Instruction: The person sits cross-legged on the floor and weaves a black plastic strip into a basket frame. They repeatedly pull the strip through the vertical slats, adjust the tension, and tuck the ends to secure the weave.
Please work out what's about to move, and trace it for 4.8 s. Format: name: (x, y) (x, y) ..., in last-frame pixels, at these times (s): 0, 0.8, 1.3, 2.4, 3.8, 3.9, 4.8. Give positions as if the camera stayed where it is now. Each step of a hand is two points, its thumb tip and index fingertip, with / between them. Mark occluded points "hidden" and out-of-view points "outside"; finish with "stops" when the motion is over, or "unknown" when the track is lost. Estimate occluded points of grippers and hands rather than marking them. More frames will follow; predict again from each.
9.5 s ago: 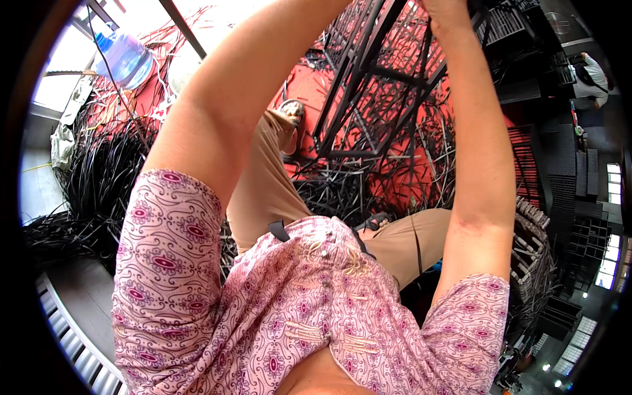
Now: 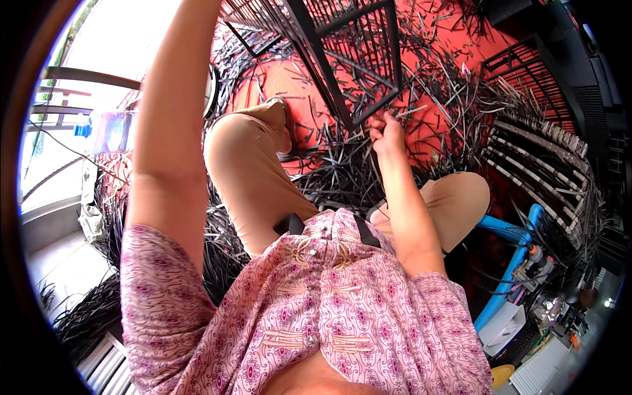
black woven basket frame: (326, 35) (331, 56) (339, 80) (336, 78) (335, 79) (334, 78) (331, 74)
black plastic weaving strip: hidden (400, 175) (377, 181) (373, 162) (376, 172) (372, 173) (365, 165)
right hand: (386, 111)/(380, 111) (423, 134)/(411, 131) (413, 134)/(398, 135) (354, 155)/(357, 153) (379, 115)/(379, 120) (376, 114)/(378, 119) (374, 112)/(376, 122)

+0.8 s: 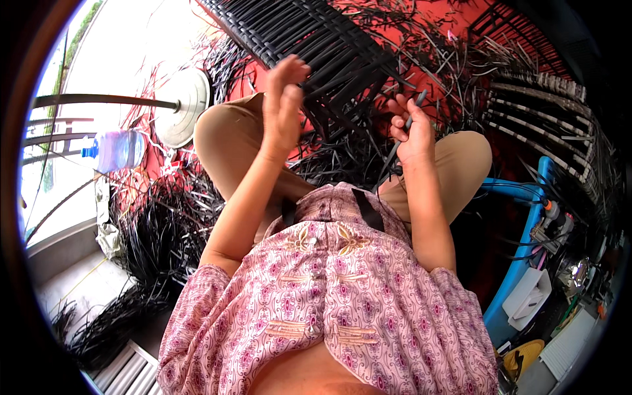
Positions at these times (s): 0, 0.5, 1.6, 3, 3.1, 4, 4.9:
black woven basket frame: (301, 41) (311, 62) (309, 60) (308, 62) (308, 61) (303, 58) (302, 57)
black plastic weaving strip: (397, 146) (371, 156) (364, 137) (369, 147) (366, 148) (357, 142) (365, 128)
left hand: (299, 85)/(295, 60) (305, 125)/(309, 124) (322, 125)/(320, 120) (260, 80)/(270, 83) (258, 78)/(267, 81) (309, 111)/(300, 108) (315, 118)/(309, 109)
right hand: (412, 100)/(400, 99) (398, 99)/(384, 104) (342, 133)/(345, 131) (360, 88)/(362, 93) (358, 88)/(361, 93) (355, 86)/(359, 95) (366, 85)/(372, 95)

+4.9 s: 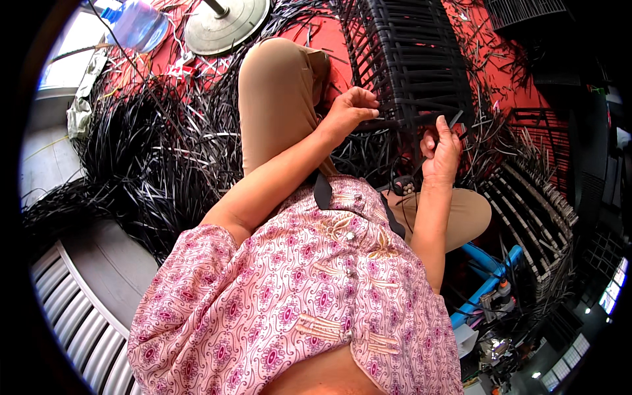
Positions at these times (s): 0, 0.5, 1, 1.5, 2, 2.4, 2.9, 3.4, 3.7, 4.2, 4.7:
black woven basket frame: (405, 54) (404, 62) (404, 64) (410, 64) (414, 69) stops
black plastic weaving strip: (417, 148) (422, 148) (423, 148) (423, 150) (422, 152) (432, 152) (439, 152) (440, 154) (436, 153) (422, 153) (419, 155)
left hand: (377, 111)/(376, 99) (347, 93)/(343, 90) (352, 100)/(350, 96) (362, 132)/(363, 119) (361, 139)/(358, 124) (363, 139)/(362, 124) (373, 136)/(367, 123) (387, 128)/(388, 117) (402, 123)/(400, 117) (410, 120)/(397, 105) (405, 115)/(395, 103)
right hand: (442, 117)/(439, 126) (446, 116)/(441, 124) (447, 116)/(445, 127) (447, 116)/(443, 127) (447, 117)/(443, 125) (456, 120)/(449, 127) (462, 122)/(452, 123) (462, 121)/(456, 131) (459, 122)/(453, 130) (451, 121)/(442, 125) (447, 119)/(442, 128)

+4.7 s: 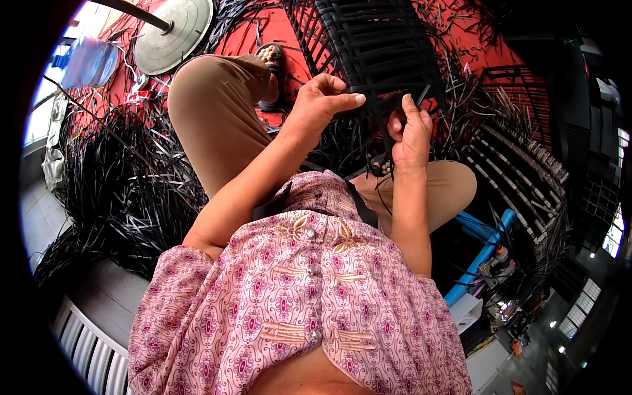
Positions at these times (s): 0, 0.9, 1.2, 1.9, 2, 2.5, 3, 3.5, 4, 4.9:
black woven basket frame: (365, 44) (369, 46) (369, 45) (366, 48) (365, 47) (368, 48) (366, 51) (367, 51) (361, 55) (382, 54)
black plastic weaving strip: (383, 136) (377, 139) (377, 138) (381, 134) (383, 136) (384, 135) (382, 137) (377, 136) (385, 128) (432, 119)
left hand: (359, 97)/(346, 87) (361, 107)/(346, 104) (355, 108)/(347, 103) (341, 96)/(339, 90) (340, 99)/(339, 92) (346, 100)/(343, 91) (344, 100)/(341, 92) (324, 87)/(320, 77) (314, 133)/(309, 125) (342, 167)/(338, 155)
right hand: (408, 93)/(403, 103) (406, 91)/(402, 100) (405, 94)/(403, 102) (406, 93)/(404, 105) (406, 94)/(405, 106) (407, 93)/(405, 105) (405, 94)/(403, 104) (403, 92)/(402, 101) (406, 91)/(407, 105) (444, 85)/(438, 97)

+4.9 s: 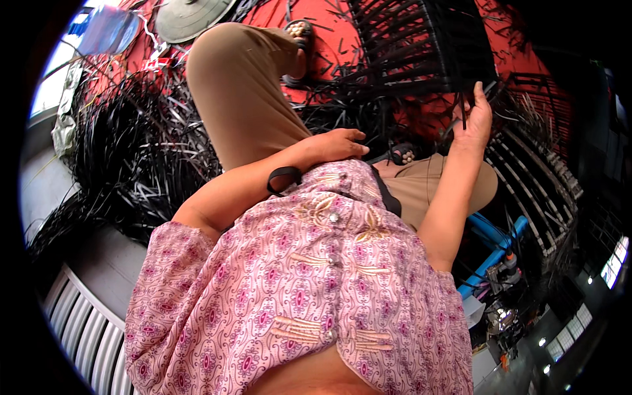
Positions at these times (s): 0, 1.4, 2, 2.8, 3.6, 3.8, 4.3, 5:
black woven basket frame: (420, 41) (430, 50) (429, 51) (430, 46) (421, 36) (414, 25) stops
black plastic weaving strip: (462, 114) (471, 115) (478, 110) (436, 115) (464, 98) (458, 93) (437, 83) (424, 86)
left hand: (367, 151)/(363, 139) (398, 136)/(392, 98) (376, 161)/(367, 154) (411, 84)/(404, 71) (387, 90)/(380, 86) (384, 89)/(377, 87) (370, 85)/(367, 84) (367, 85)/(365, 77)
right hand: (479, 82)/(472, 92) (485, 80)/(476, 88) (492, 78)/(484, 87) (464, 79)/(461, 89) (495, 101)/(489, 93) (464, 81)/(457, 73) (443, 84)/(440, 72) (434, 85)/(434, 73)

